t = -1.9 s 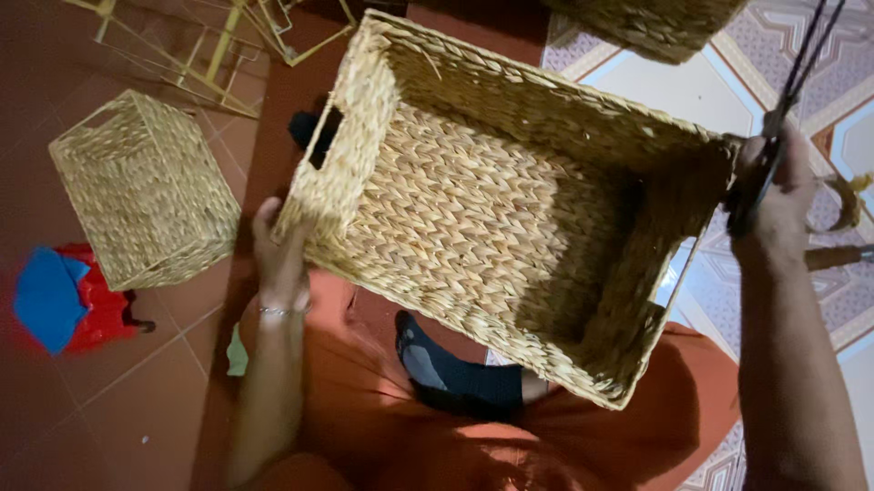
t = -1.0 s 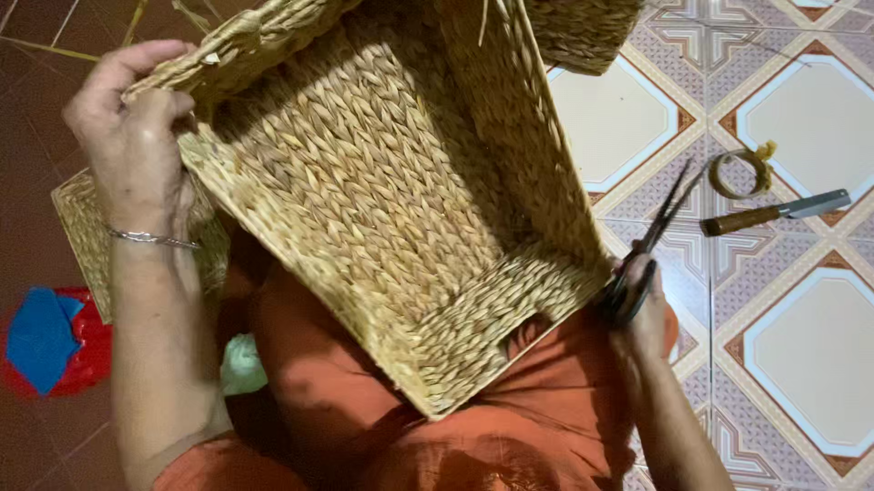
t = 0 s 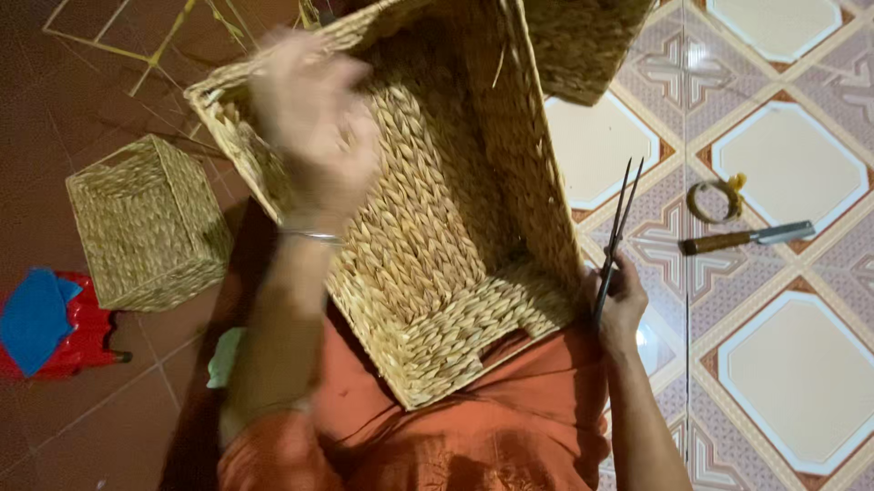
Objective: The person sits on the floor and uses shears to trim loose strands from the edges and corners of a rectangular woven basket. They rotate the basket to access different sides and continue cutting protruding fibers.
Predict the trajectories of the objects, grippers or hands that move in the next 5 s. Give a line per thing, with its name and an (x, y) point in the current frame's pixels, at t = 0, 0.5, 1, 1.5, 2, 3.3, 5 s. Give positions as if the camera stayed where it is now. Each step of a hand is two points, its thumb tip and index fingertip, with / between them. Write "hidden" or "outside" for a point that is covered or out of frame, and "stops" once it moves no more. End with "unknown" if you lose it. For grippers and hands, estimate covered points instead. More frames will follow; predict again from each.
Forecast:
large rectangular woven basket: (410, 191) (409, 190) (405, 191) (405, 191) (405, 191) (413, 193) (554, 189)
black-handled shears: (610, 255) (614, 241) (639, 198) (571, 138) (554, 114) (600, 255) (650, 367)
left hand: (339, 106)/(351, 89) (498, 72)/(494, 70) (490, 69)/(492, 76) (489, 66)/(491, 72) (493, 70)/(496, 80) (324, 60)/(272, 32) (435, 110)/(413, 75)
right hand: (589, 273)/(606, 254) (589, 269)/(606, 248) (617, 226)/(629, 196) (593, 120)/(576, 180) (572, 91)/(566, 146) (586, 278)/(611, 256) (618, 381)/(647, 358)

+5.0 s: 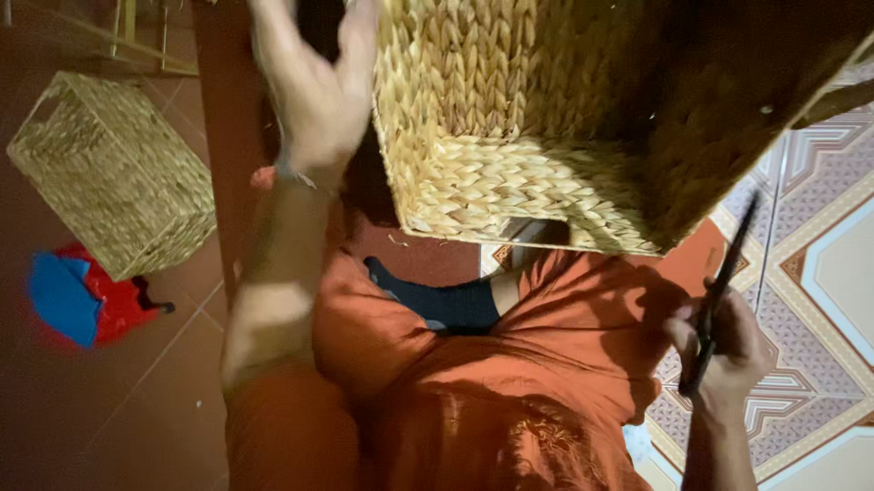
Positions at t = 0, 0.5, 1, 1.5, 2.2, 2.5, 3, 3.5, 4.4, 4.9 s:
large rectangular woven basket: (574, 89) (568, 108) (567, 106) (570, 112) (569, 116) (566, 118) (569, 119) (572, 121) (564, 90) (575, 94)
black-handled shears: (716, 300) (611, 309) (614, 312) (616, 314) (617, 316) (600, 312) (554, 278) (549, 277) (516, 230) (480, 199)
left hand: (361, 12)/outside (460, 219)/(480, 214) (462, 221)/(465, 227) (469, 236)/(474, 227) (484, 235)/(477, 238) (480, 239)/(477, 236) (487, 235)/(486, 233) (434, 239)/(444, 234) (409, 181)/(406, 162) (422, 128)/(402, 75)
right hand: (672, 320)/(711, 287) (617, 353)/(633, 299) (618, 355)/(636, 301) (616, 358)/(633, 301) (620, 355)/(634, 303) (612, 345)/(613, 291) (569, 316)/(561, 254) (572, 310)/(559, 253) (511, 262)/(516, 223) (480, 230)/(482, 190)

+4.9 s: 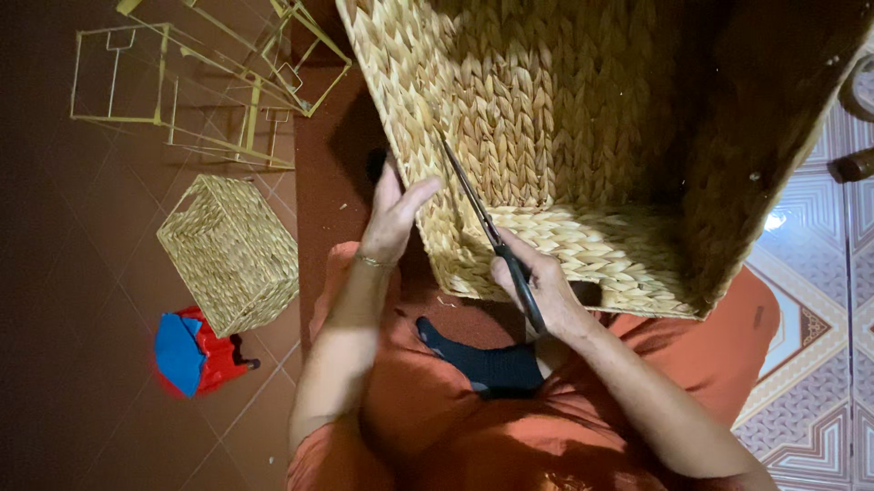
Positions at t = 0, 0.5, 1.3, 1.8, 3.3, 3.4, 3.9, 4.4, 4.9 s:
large rectangular woven basket: (580, 136) (582, 137) (587, 128) (596, 119) (596, 108) stops
black-handled shears: (494, 239) (504, 225) (532, 225) (488, 218) (475, 226) (474, 225) (465, 201) (464, 204) (460, 188)
left hand: (434, 181)/(419, 139) (433, 178)/(412, 135) (461, 140)/(457, 125) (469, 92)/(469, 85) (443, 175)/(437, 139) (445, 175)/(439, 141) (438, 194)/(440, 143) stops
right hand: (494, 266)/(498, 230) (505, 250)/(511, 219) (531, 239)/(526, 248) (482, 245)/(493, 204) (476, 248)/(480, 210) (477, 247)/(478, 209) (456, 224)/(469, 187) (457, 224)/(464, 188) (445, 211)/(465, 164)

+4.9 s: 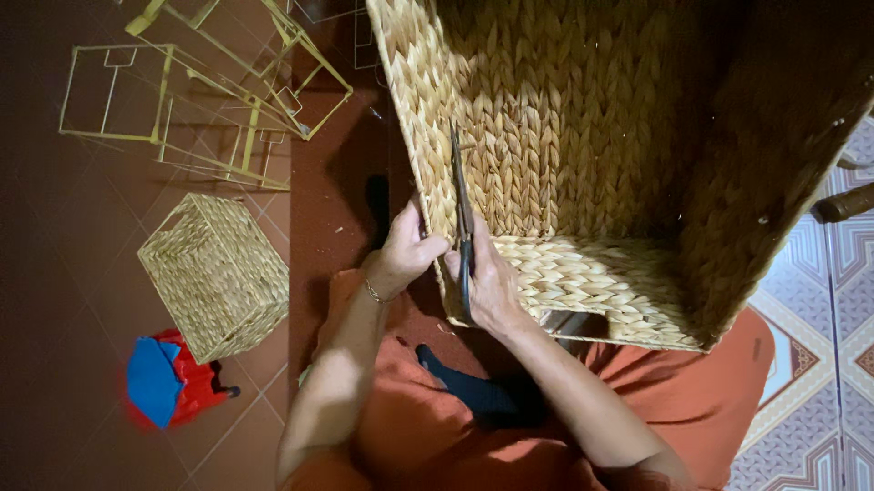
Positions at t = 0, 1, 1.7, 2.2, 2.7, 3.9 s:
black-handled shears: (464, 229) (494, 264) (492, 262) (503, 261) (505, 253) (623, 203)
left hand: (440, 236)/(448, 185) (388, 167)/(412, 151) (393, 171)/(427, 153) (398, 167)/(437, 156) (402, 169)/(443, 151) outside
right hand: (449, 251)/(470, 206) (481, 293)/(498, 245) (483, 288)/(491, 241) (491, 285)/(493, 248) (493, 286)/(503, 245) (620, 231)/(626, 169)

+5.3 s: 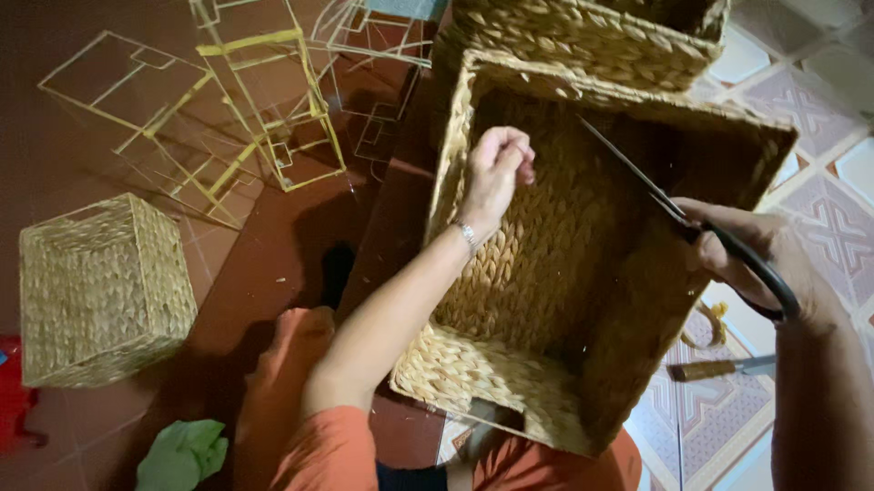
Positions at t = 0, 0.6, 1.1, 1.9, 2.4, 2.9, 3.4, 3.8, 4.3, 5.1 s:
large rectangular woven basket: (580, 252) (580, 252) (580, 252) (580, 252) (580, 252) (567, 263) (579, 275) (521, 284) (548, 275) (551, 271)
black-handled shears: (686, 221) (760, 422) (675, 460) (653, 420) (669, 453) (743, 395) (744, 357) (641, 325) (645, 342) (535, 389)
left hand: (524, 139)/(529, 142) (571, 289)/(571, 290) (644, 324)/(637, 323) (641, 338)/(635, 336) (584, 300)/(593, 291) (473, 214)/(442, 168) (455, 232)/(456, 198) (451, 225)/(462, 167) (452, 243)/(456, 178) (448, 290)/(430, 221)
right hand: (699, 240)/(681, 212) (820, 466)/(729, 412) (715, 489)/(657, 445) (663, 433)/(639, 414) (676, 475)/(672, 427) (723, 412)/(725, 388) (742, 391)/(717, 348) (658, 355)/(623, 323) (637, 350)/(632, 332) (550, 361)/(538, 426)

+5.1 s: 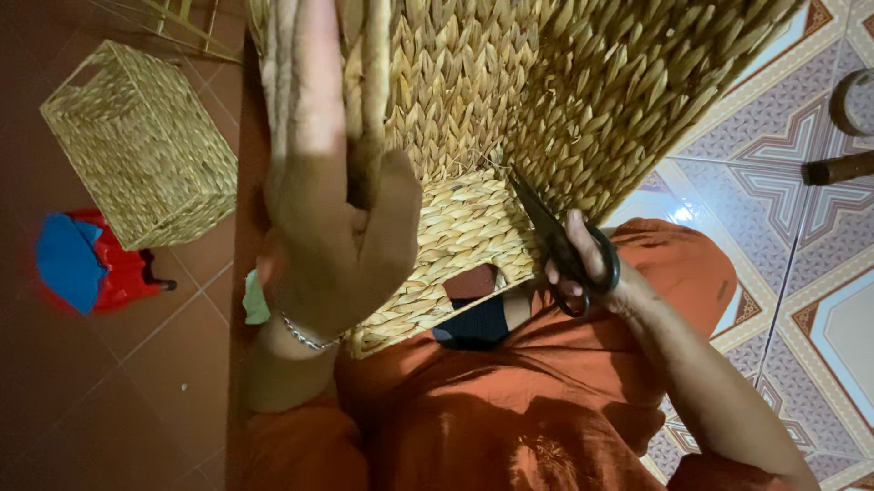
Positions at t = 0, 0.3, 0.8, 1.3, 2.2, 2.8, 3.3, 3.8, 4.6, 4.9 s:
large rectangular woven basket: (492, 136) (483, 136) (479, 140) (479, 143) (475, 108) (477, 105) (482, 105) (489, 104) (484, 110) (479, 111)
black-handled shears: (557, 243) (575, 222) (540, 239) (530, 230) (586, 218) (610, 179) (611, 170) (608, 169) (574, 185) (576, 170)
left hand: (380, 162)/(309, 48) (377, 175)/(310, 64) (370, 170)/(302, 76) (373, 165)/(307, 45) (341, 140)/outside (342, 152)/outside (349, 160)/(277, 15) (344, 153)/(276, 29) (360, 161)/(282, 5) (357, 160)/(281, 9)
right hand: (577, 210)/(559, 279) (601, 223)/(581, 275) (551, 283)/(568, 225) (530, 252)/(545, 218) (580, 223)/(585, 245) (674, 194)/(597, 230) (670, 184)/(601, 206) (635, 172)/(600, 208) (613, 190)/(559, 206) (619, 176)/(554, 188)

